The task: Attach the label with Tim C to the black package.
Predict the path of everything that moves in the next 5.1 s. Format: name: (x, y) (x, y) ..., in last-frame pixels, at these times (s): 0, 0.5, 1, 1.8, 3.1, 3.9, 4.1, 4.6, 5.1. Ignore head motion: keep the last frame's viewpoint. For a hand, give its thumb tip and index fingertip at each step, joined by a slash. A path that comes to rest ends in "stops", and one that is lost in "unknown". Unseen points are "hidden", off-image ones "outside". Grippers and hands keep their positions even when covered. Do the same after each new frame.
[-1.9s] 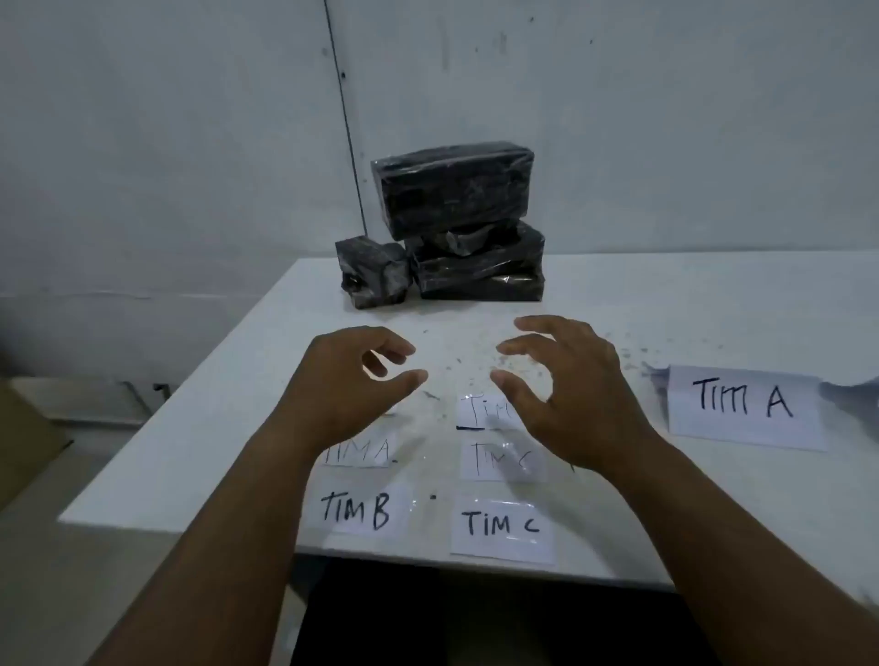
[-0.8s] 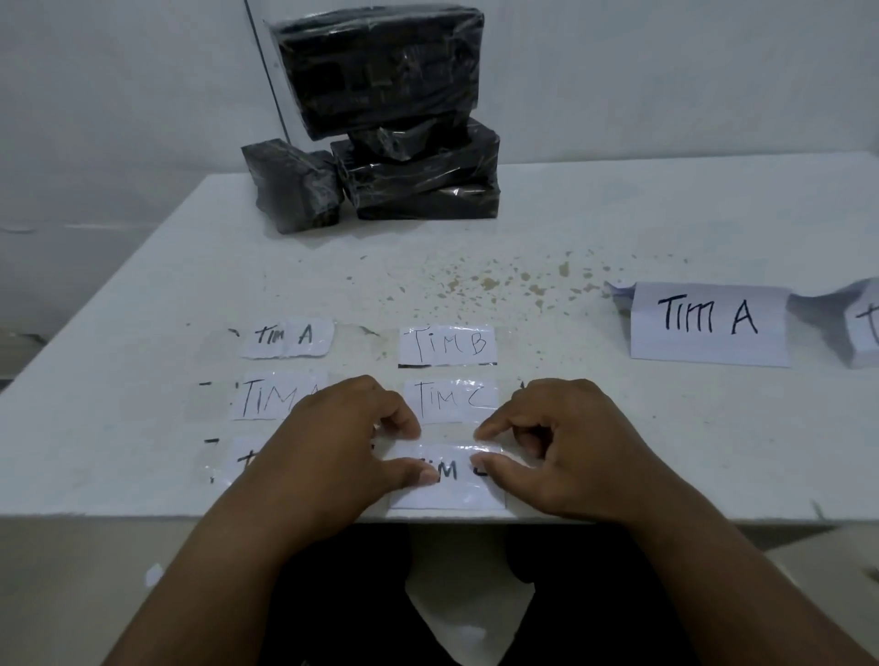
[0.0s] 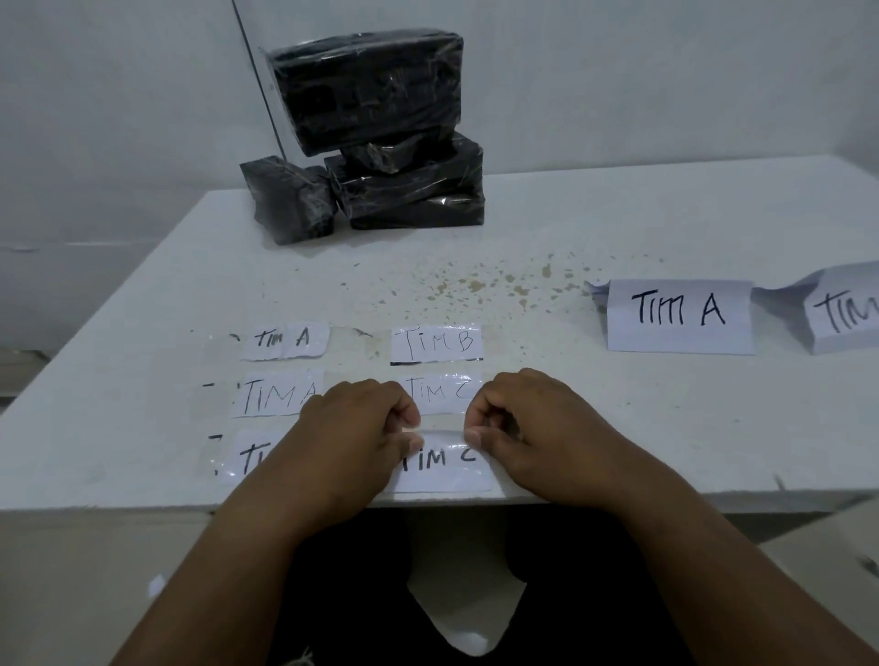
bold Tim C label: (442, 461) (438, 462) (471, 397) (370, 169) (442, 40) (469, 218) (478, 280) (492, 345) (497, 372)
large black wrapped box: (368, 91) (368, 91) (368, 91) (368, 91) (358, 54) (455, 344) (483, 402) (520, 450) (534, 465)
left hand: (423, 430)/(416, 423) (418, 442)/(406, 432) (393, 414)/(385, 417) (293, 156)/(321, 162) (313, 86)/(293, 39) (358, 356)/(337, 281) (385, 414)/(376, 344) (429, 466)/(386, 379) (389, 345)/(386, 372)
right hand: (465, 431)/(472, 435) (465, 425)/(467, 432) (521, 360)/(524, 374) (423, 159)/(429, 164) (502, 44)/(501, 62) (554, 197)/(556, 213) (552, 250)/(554, 263) (543, 310)/(547, 317) (546, 323)/(554, 330)

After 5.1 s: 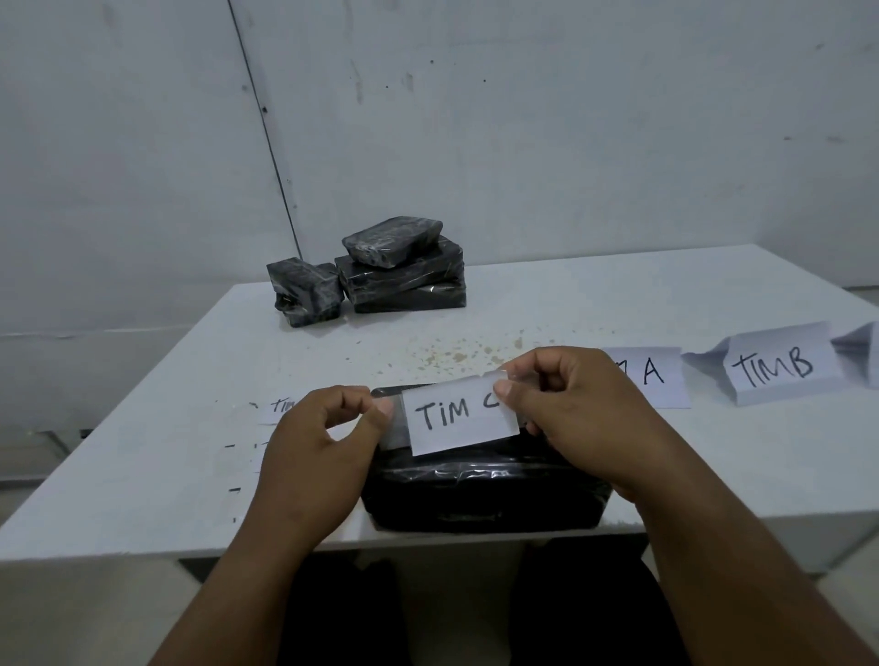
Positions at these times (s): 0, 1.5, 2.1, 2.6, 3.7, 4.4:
bold Tim C label: (460, 413) (468, 422) (476, 426) (476, 427) (661, 398) (661, 398)
large black wrapped box: (481, 470) (481, 470) (481, 470) (481, 470) (653, 432) (678, 421)
left hand: (383, 399)/(381, 420) (444, 443)/(468, 404) (435, 463)/(420, 396) (432, 479)/(433, 423) (497, 433)/(502, 377) (414, 451)/(403, 405)
right hand: (496, 379)/(503, 384) (467, 422)/(464, 367) (470, 468)/(538, 378) (477, 467)/(514, 382) (527, 404)/(529, 356) (451, 473)/(459, 395)

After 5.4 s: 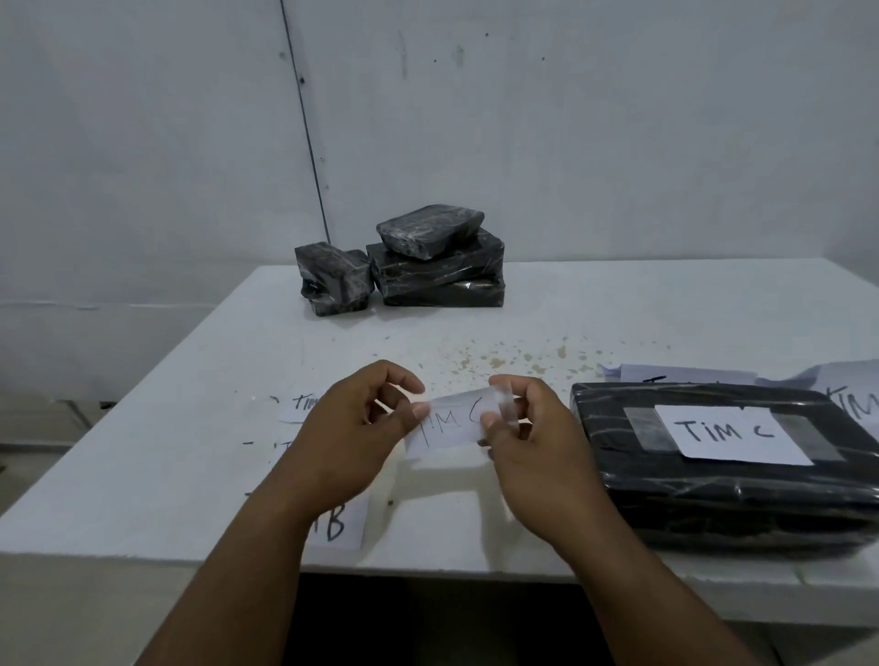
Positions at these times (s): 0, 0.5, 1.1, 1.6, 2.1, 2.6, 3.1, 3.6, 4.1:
thin-lettered Tim C label: (453, 420) (432, 298) (469, 203) (488, 218) (447, 171) (414, 309) (434, 386) (416, 409) (414, 420)
small flat black package: (430, 229) (430, 229) (426, 230) (434, 221) (425, 246) (422, 404) (424, 449) (411, 451) (411, 451)
left hand: (424, 401)/(421, 396) (362, 294)/(346, 272) (436, 252)/(405, 228) (424, 242)/(417, 232) (380, 276)/(383, 256) (347, 446)/(347, 424) (344, 486)/(350, 462) (319, 411)/(330, 409) (337, 412)/(336, 426)
right hand: (490, 406)/(489, 376) (478, 277)/(475, 281) (510, 204)/(505, 205) (527, 219)/(522, 218) (496, 170)/(496, 168) (470, 306)/(470, 298) (482, 376)/(482, 370) (471, 391)/(469, 388) (463, 401)/(458, 409)

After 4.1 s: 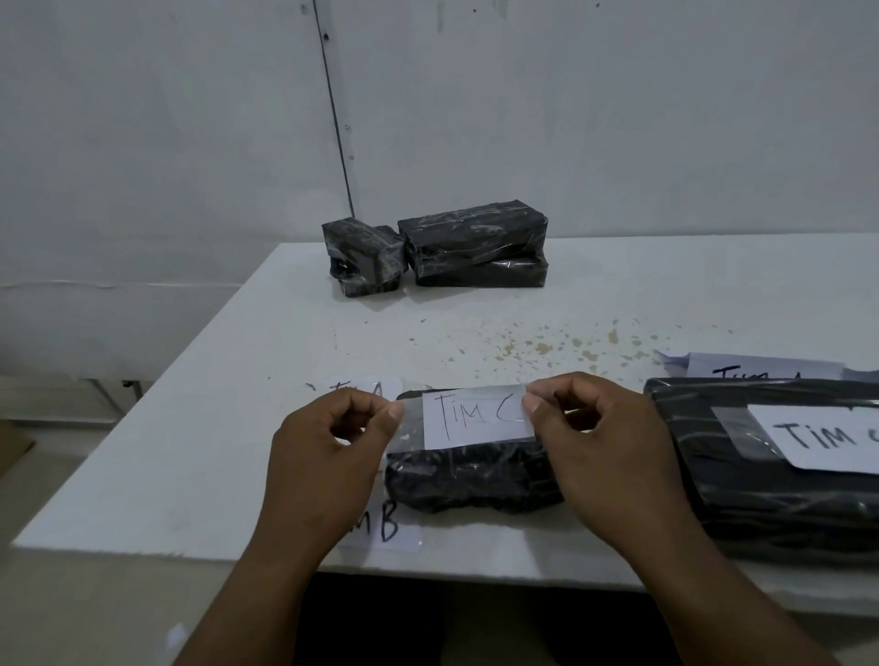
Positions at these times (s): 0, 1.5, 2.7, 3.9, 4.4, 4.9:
thin-lettered Tim C label: (475, 416) (479, 435) (481, 431) (458, 400) (637, 323) (764, 375)
small flat black package: (475, 460) (475, 460) (475, 460) (466, 412) (645, 339) (757, 385)
left hand: (391, 406)/(390, 421) (408, 413)/(396, 408) (458, 455)/(464, 398) (450, 403)/(408, 353) (555, 326)/(559, 247) (794, 391)/(844, 383)
right hand: (532, 396)/(528, 405) (532, 417)/(532, 429) (511, 448)/(535, 421) (506, 454)/(524, 380) (763, 390)/(841, 291) outside

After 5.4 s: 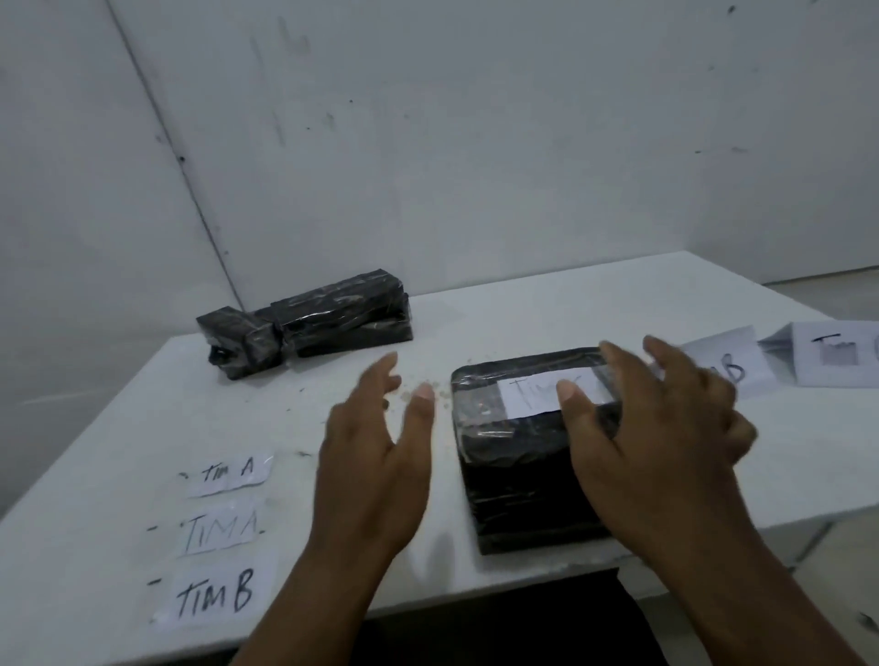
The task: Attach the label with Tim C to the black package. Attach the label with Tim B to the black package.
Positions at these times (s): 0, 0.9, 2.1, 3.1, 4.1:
bold Tim B label: (216, 595) (216, 595) (208, 599) (190, 462) (333, 314)
left hand: (426, 385)/(406, 343) (162, 537)/(150, 544) (185, 585)/(179, 561) (116, 456)/(89, 449) (331, 334)/(281, 281)
right hand: (570, 383)/(595, 349) (236, 565)/(269, 510) (213, 588)/(237, 555) (241, 443)/(248, 442) (352, 335)/(351, 339)

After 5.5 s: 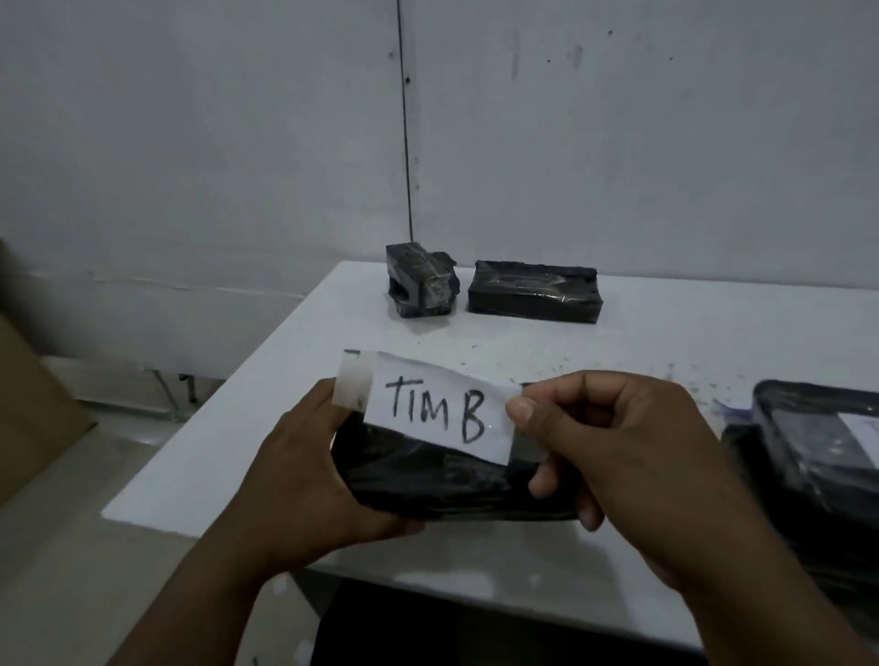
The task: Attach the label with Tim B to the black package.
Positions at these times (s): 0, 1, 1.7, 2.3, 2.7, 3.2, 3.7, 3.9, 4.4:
bold Tim B label: (439, 409) (456, 465) (473, 485) stops
long black wrapped package: (453, 470) (464, 506) (471, 501) stops
left hand: (423, 539)/(399, 408) (418, 562)/(394, 416) (403, 452)/(395, 468) (402, 456)/(391, 467) (406, 461)/(385, 458) (400, 478)/(411, 428) (430, 537)/(468, 458) (423, 542)/(450, 452) (453, 548)/(476, 461)
right hand: (518, 404)/(521, 411) (515, 446)/(516, 459) (526, 463)/(537, 482) (512, 470)/(536, 479) (510, 478)/(534, 485) (510, 485)/(543, 432) (485, 511)/(496, 473) (487, 515)/(512, 462) (493, 523)/(509, 446)

